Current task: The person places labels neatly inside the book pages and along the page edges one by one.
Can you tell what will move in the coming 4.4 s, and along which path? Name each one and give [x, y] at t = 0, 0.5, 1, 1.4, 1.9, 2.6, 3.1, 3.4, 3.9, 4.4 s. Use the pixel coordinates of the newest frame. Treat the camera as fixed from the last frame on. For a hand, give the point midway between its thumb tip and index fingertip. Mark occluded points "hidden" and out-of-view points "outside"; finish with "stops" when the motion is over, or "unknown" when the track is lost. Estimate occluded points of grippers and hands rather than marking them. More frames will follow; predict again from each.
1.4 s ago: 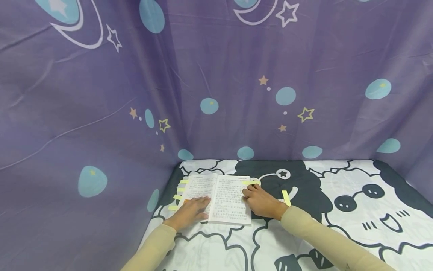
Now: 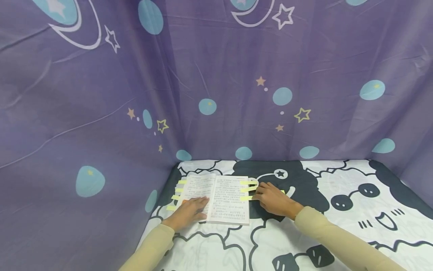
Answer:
right hand: [250, 199] [261, 202] [274, 202] [282, 206] [283, 207] [279, 207] [279, 202] [278, 200] [276, 194] [277, 194]

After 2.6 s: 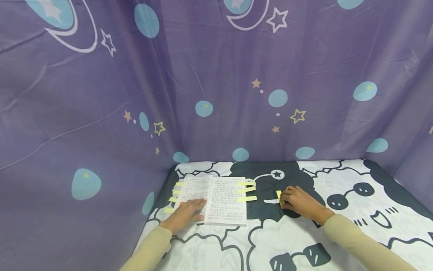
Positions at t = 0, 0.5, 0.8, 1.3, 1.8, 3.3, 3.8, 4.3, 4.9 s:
right hand: [276, 207] [276, 202] [275, 200] [273, 194] [274, 195] [277, 190] stops

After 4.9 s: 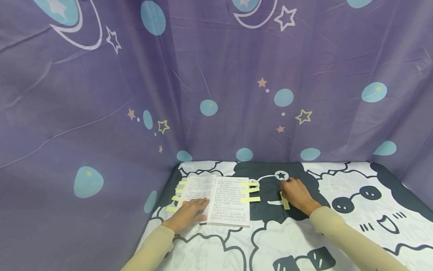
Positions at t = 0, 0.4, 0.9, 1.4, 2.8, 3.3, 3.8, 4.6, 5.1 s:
yellow sticky label: hidden [282, 191] [280, 191] [274, 193] [249, 208] [245, 211] [244, 210] [243, 210] [251, 211]
right hand: [280, 191] [279, 189] [278, 191] [272, 195] [244, 206] [241, 210] [239, 212] [241, 213] [254, 209]

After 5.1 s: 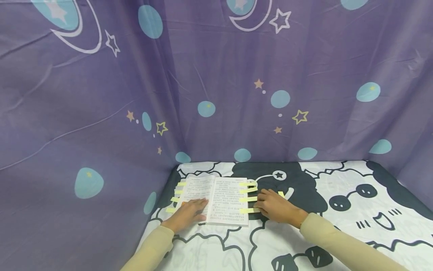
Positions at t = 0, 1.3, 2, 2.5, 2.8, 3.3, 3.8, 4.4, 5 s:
yellow sticky label: [248, 199] [248, 199] [248, 199] [248, 199] [237, 185] [220, 163] [192, 168] hidden hidden
yellow sticky label: [249, 211] [249, 211] [249, 211] [249, 211] [239, 191] [224, 160] [194, 163] hidden hidden
left hand: [201, 209] [207, 212] [214, 222] [213, 219] [212, 212] [205, 204] stops
right hand: [252, 209] [278, 207] [279, 206] [279, 206] [279, 206] [278, 203] [278, 203] [275, 200] [277, 195]

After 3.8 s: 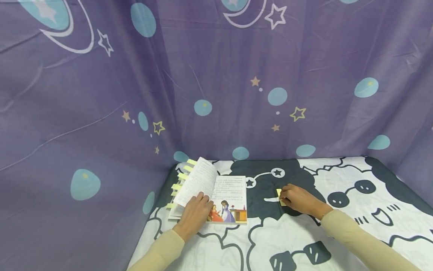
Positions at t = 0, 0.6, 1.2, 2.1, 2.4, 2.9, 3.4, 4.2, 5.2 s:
right hand: [277, 201] [273, 198] [275, 193] [275, 189] [275, 189] [275, 189] [275, 189] [276, 187] [267, 184]

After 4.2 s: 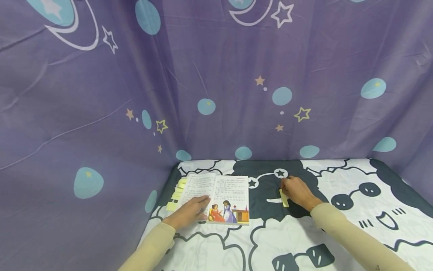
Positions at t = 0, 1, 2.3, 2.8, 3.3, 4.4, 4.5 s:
yellow sticky label: [281, 189] [274, 186] [246, 188] stops
right hand: [279, 188] [270, 185] [243, 187] [242, 189] [240, 191] [241, 193] [243, 194]

